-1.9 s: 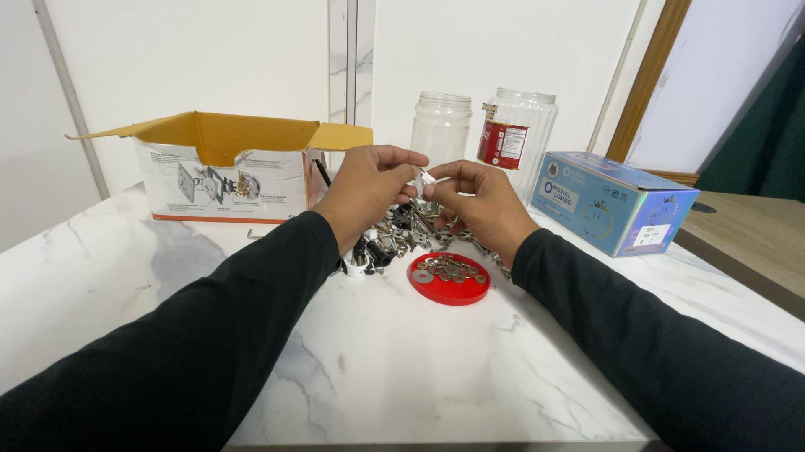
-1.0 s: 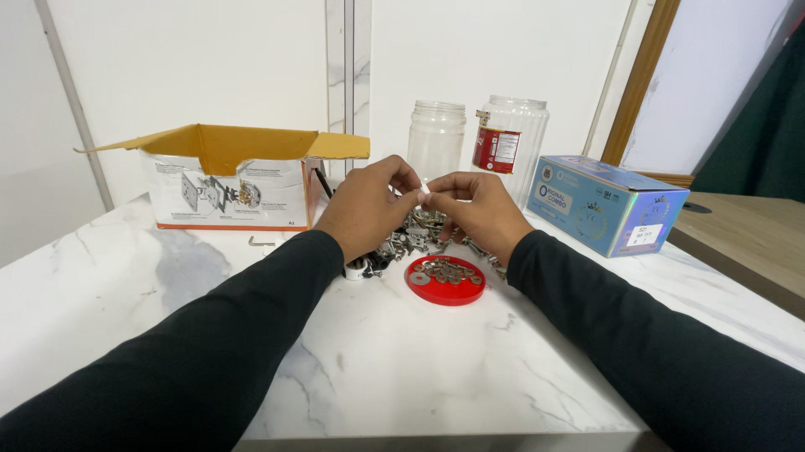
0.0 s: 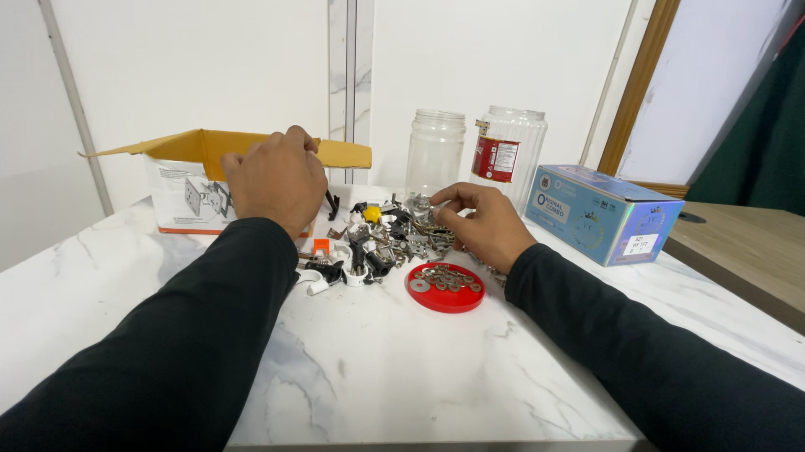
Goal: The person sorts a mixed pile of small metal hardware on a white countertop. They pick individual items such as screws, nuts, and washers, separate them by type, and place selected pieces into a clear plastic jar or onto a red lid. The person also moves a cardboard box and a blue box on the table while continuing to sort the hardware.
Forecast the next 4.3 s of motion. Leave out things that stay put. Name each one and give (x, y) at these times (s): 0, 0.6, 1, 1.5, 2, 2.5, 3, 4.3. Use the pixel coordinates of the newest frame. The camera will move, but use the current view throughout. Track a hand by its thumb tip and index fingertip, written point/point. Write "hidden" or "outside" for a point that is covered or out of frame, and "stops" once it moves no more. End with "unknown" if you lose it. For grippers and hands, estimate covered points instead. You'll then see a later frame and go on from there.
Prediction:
left hand: (309, 154)/(307, 154) (364, 155)/(344, 148) (424, 237)/(409, 232) (400, 235)/(401, 232) (400, 238)/(405, 241) (380, 224)/(386, 226) (405, 250)/(396, 248) (299, 148)/(293, 149)
right hand: (439, 216)/(435, 208) (438, 218)/(434, 211) (448, 228)/(448, 215) (452, 238)/(444, 225) (436, 242)/(423, 223) (426, 249)/(416, 225) (427, 248)/(416, 228) (439, 215)/(438, 203)

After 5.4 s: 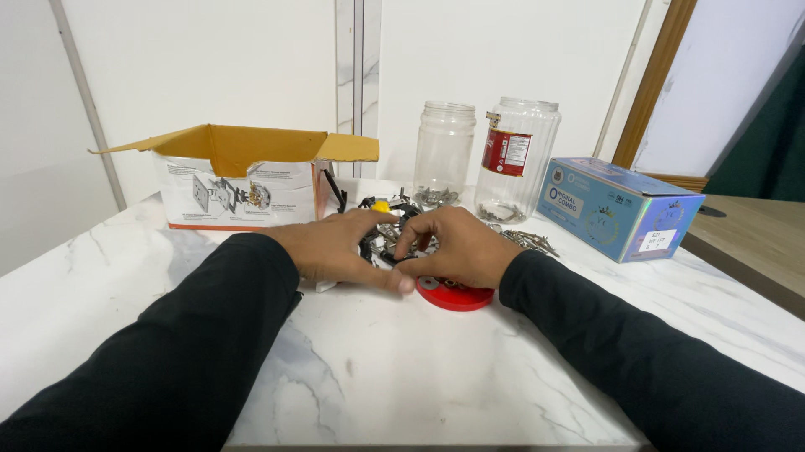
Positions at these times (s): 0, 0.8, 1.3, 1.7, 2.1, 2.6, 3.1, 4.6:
left hand: (398, 290)/(382, 224) (415, 262)/(390, 221) (377, 240)/(376, 227) (370, 234)/(382, 232) (382, 243)/(384, 231) (367, 249)/(375, 231) (389, 219)/(386, 212) (335, 125)/(339, 124)
right hand: (400, 273)/(404, 261) (458, 218)/(452, 195) (469, 217)/(459, 193) (468, 233)/(451, 214) (454, 244)/(449, 226) (454, 247)/(448, 228) (471, 242)/(448, 219) (455, 187)/(448, 184)

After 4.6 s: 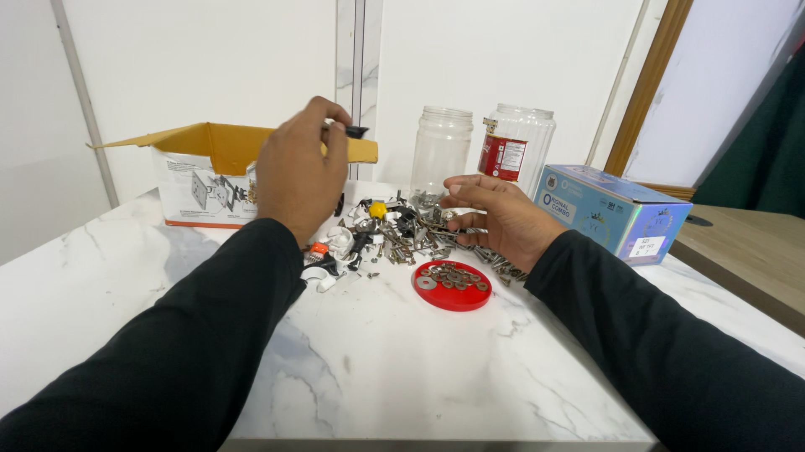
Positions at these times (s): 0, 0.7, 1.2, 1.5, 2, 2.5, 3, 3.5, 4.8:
small black plastic piece: (353, 131) (312, 152) hidden hidden hidden hidden hidden hidden hidden
left hand: (338, 128)/(341, 127) (320, 161)/(305, 164) (335, 154)/(303, 130) (412, 207)/(392, 183) (414, 223)/(392, 215) (411, 226)/(391, 212) (422, 216)/(403, 212) (442, 199)/(433, 178) (471, 222)/(461, 220)
right hand: (453, 191)/(446, 189) (452, 195)/(445, 194) (456, 197)/(449, 191) (459, 222)/(459, 212) (461, 246)/(454, 233) (466, 247)/(458, 231) (463, 248)/(454, 235) (477, 185)/(467, 169) (529, 138)/(553, 88)

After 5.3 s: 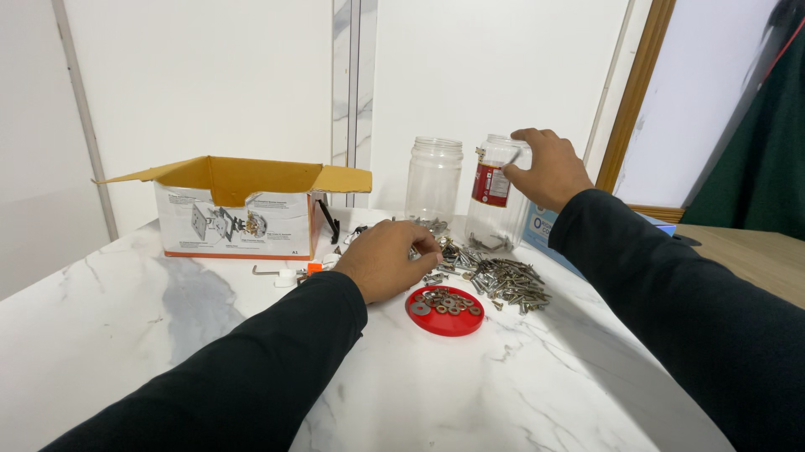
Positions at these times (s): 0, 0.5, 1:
left hand: (435, 260)/(432, 258) (425, 263)/(428, 260) (421, 271)/(438, 278)
right hand: (509, 173)/(518, 139) (476, 200)/(474, 191) (478, 260)/(476, 250)

